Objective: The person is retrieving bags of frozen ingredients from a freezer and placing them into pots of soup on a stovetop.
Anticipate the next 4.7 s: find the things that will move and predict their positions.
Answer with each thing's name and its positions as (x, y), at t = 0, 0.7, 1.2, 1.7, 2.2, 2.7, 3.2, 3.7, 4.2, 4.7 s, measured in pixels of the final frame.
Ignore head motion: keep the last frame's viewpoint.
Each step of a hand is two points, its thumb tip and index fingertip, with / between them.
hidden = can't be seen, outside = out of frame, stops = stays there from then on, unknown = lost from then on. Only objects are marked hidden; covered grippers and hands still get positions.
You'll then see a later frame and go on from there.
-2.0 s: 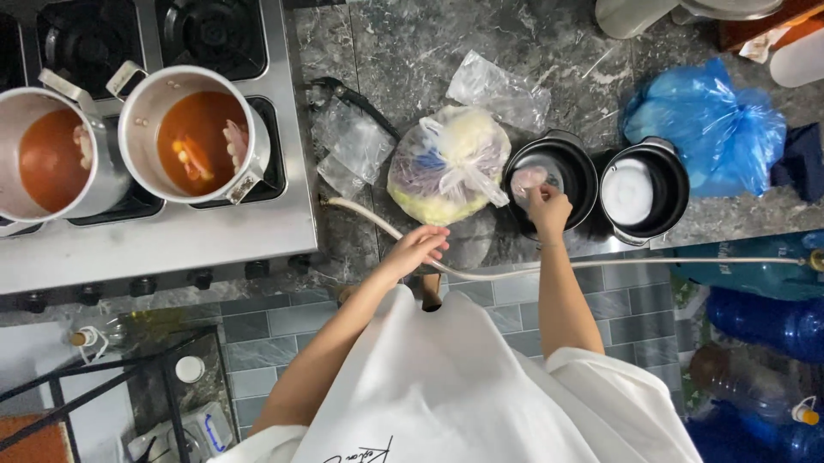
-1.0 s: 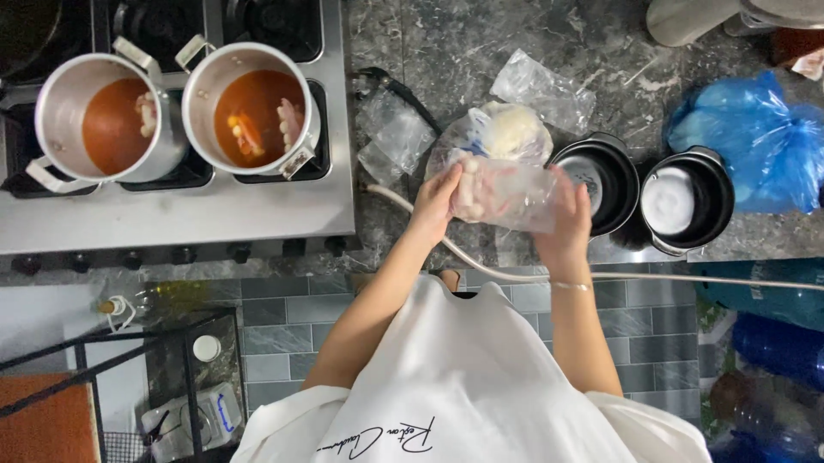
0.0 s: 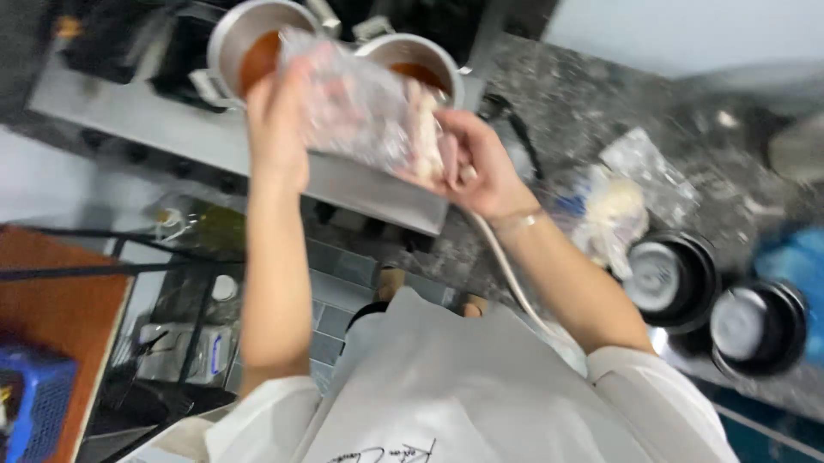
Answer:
clear bag of meatballs and sausage: (367, 113) (193, 9) (182, 35) (242, 63) (575, 191) (670, 165) (676, 175) (693, 150) (676, 157) (702, 150)
empty clear plastic bag: (511, 144) (511, 144) (511, 144) (511, 144) (511, 144) (497, 162) (694, 137) (651, 149) stops
empty clear plastic bag: (462, 177) (462, 177) (462, 177) (462, 177) (462, 177) (462, 177) (462, 177) (473, 163) (504, 141) (645, 172)
left hand: (299, 62)/(326, 60) outside (89, 5)/outside (192, 100)/(218, 74) (513, 207)/(502, 189) (495, 162)/(500, 147) (665, 132)/(701, 128) (505, 190)/(505, 165) (529, 153)/(532, 135) (633, 181)/(660, 182)
right hand: (448, 114)/(427, 124) (259, 40)/(263, 35) (283, 70)/(281, 60) (339, 64)/(340, 85) (631, 217)/(628, 214) (673, 196)/(680, 198) (668, 201)/(678, 193) (654, 183)/(666, 159) (694, 180)/(710, 172) (697, 181)/(703, 198)

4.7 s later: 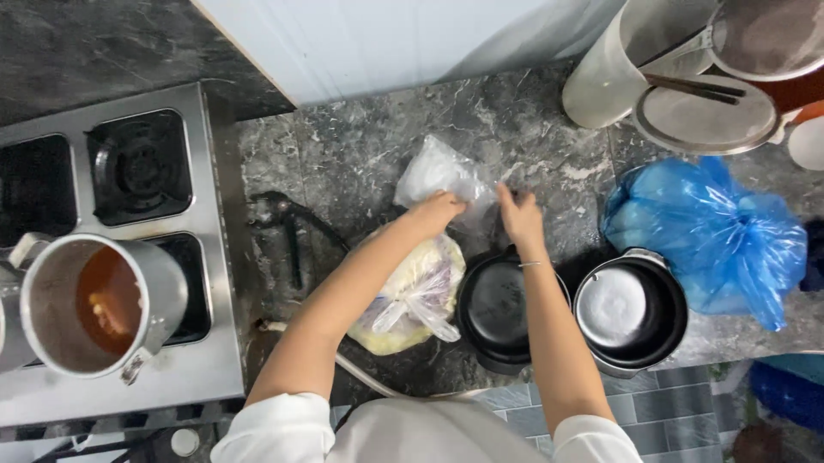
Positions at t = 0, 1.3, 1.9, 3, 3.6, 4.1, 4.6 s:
empty clear plastic bag: (457, 193) (471, 161) (471, 161) hidden hidden hidden hidden
left hand: (445, 213)/(471, 202) (393, 319)/(389, 293) outside outside outside outside outside
right hand: (500, 188)/(524, 192) (578, 280)/(602, 254) outside outside outside outside outside

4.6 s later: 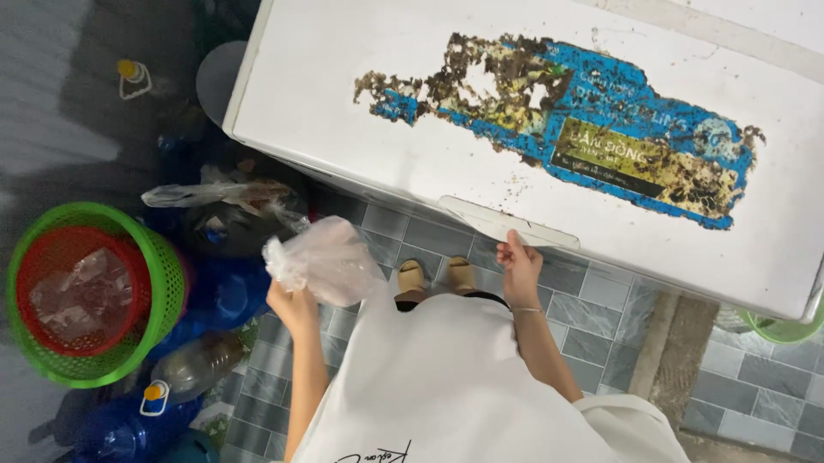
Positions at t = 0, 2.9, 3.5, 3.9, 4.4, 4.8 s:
translucent bag with pink contents: (324, 261) hidden hidden hidden (635, 212) (635, 212)
white plastic bag of frozen packets: hidden (270, 14) (279, 16) (284, 18) (291, 20) (332, 33)
left hand: (295, 274)/(293, 263) (224, 114)/(219, 103) (245, 214)/(246, 214) (258, 203)/(257, 200) (319, 64)/(314, 36) (336, 76)/(325, 56)
right hand: (514, 233)/(507, 246) outside (381, 140)/(386, 134) (386, 167)/(391, 156) (327, 67)/(331, 28) (383, 102)/(383, 50)

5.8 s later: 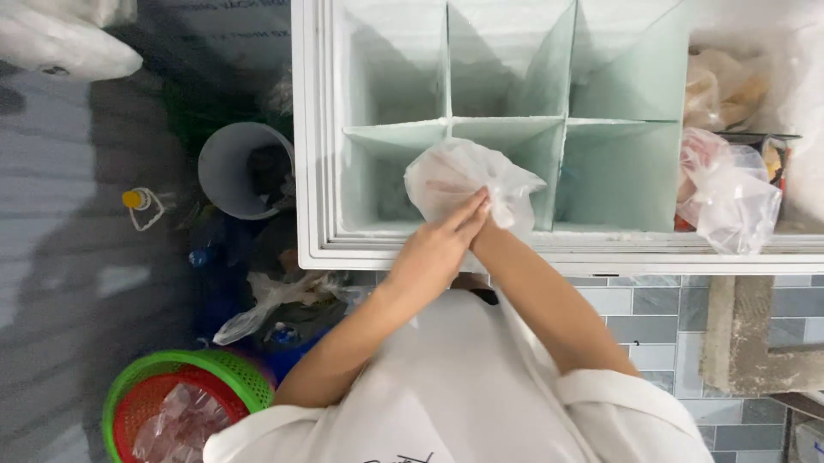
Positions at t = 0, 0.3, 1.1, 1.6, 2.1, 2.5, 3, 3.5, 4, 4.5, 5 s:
white plastic bag of frozen packets: (470, 184) (466, 190) (458, 188) (459, 196) (449, 185) (455, 184) (458, 200) (454, 210) (444, 209) (433, 204) (428, 196)
clear packet of frozen seafood: hidden hidden hidden (480, 248) (536, 224) (516, 223) (585, 216) (597, 220) (545, 180) (478, 186) (482, 163)
left hand: (449, 246)/(481, 199) (439, 246)/(466, 203) (440, 246)/(455, 199) (448, 257)/(476, 212) (435, 243)/(446, 203) (422, 253)/(437, 225) (411, 261)/(431, 242) (404, 274)/(422, 241) (407, 267)/(414, 241) (412, 263)/(412, 216) (420, 262)/(422, 207)
right hand: (457, 221)/(456, 210) (450, 210)/(455, 193) (474, 245)/(458, 221) (470, 257)/(476, 229) (577, 227)/(593, 209) (567, 221)/(550, 201) (540, 225)/(520, 226) (543, 227)/(504, 236) (541, 207)/(516, 201) (512, 217)/(508, 182) (485, 219)/(502, 189)

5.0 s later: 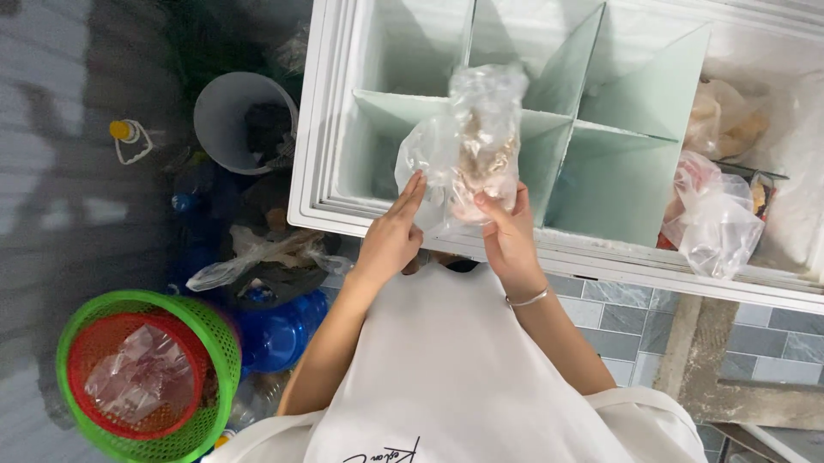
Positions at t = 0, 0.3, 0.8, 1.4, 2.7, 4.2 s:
white plastic bag of frozen packets: (429, 165) (436, 168) (443, 160) (440, 151) (447, 166) (465, 168)
clear packet of frozen seafood: (487, 144) (502, 146) (482, 215) (510, 194) hidden hidden
left hand: (409, 233)/(420, 178) (419, 242)/(425, 176) (420, 239)/(413, 174) (441, 230)/(440, 163) (441, 225)/(445, 169) (465, 233)/(480, 193)
right hand: (480, 199)/(501, 175) (491, 192)/(490, 171) (445, 227)/(447, 211) (494, 195)/(489, 181) (478, 234)/(467, 229) (471, 176)/(465, 157)

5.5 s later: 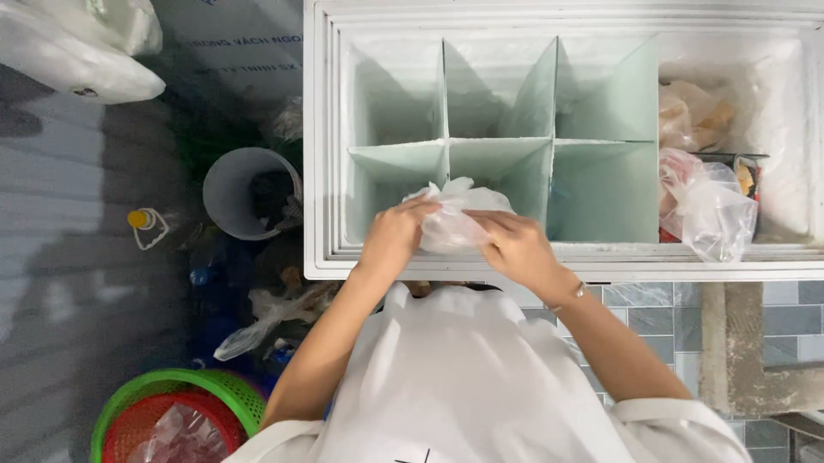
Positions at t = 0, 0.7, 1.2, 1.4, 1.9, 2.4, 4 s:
clear packet of frozen seafood: hidden (535, 155) (546, 151) (532, 157) (528, 176) (572, 193) (408, 176)
left hand: (414, 223)/(433, 208) (417, 237)/(438, 219) (418, 238)/(439, 219) (420, 236)/(439, 217) (429, 245)/(447, 230) (428, 252)/(446, 236) (425, 203)/(424, 178)
right hand: (490, 236)/(473, 218) (581, 137)/(558, 128) (621, 139)/(583, 119) (596, 146)/(574, 141) (525, 165)/(518, 160) (526, 154)/(510, 164) (674, 4)/outside

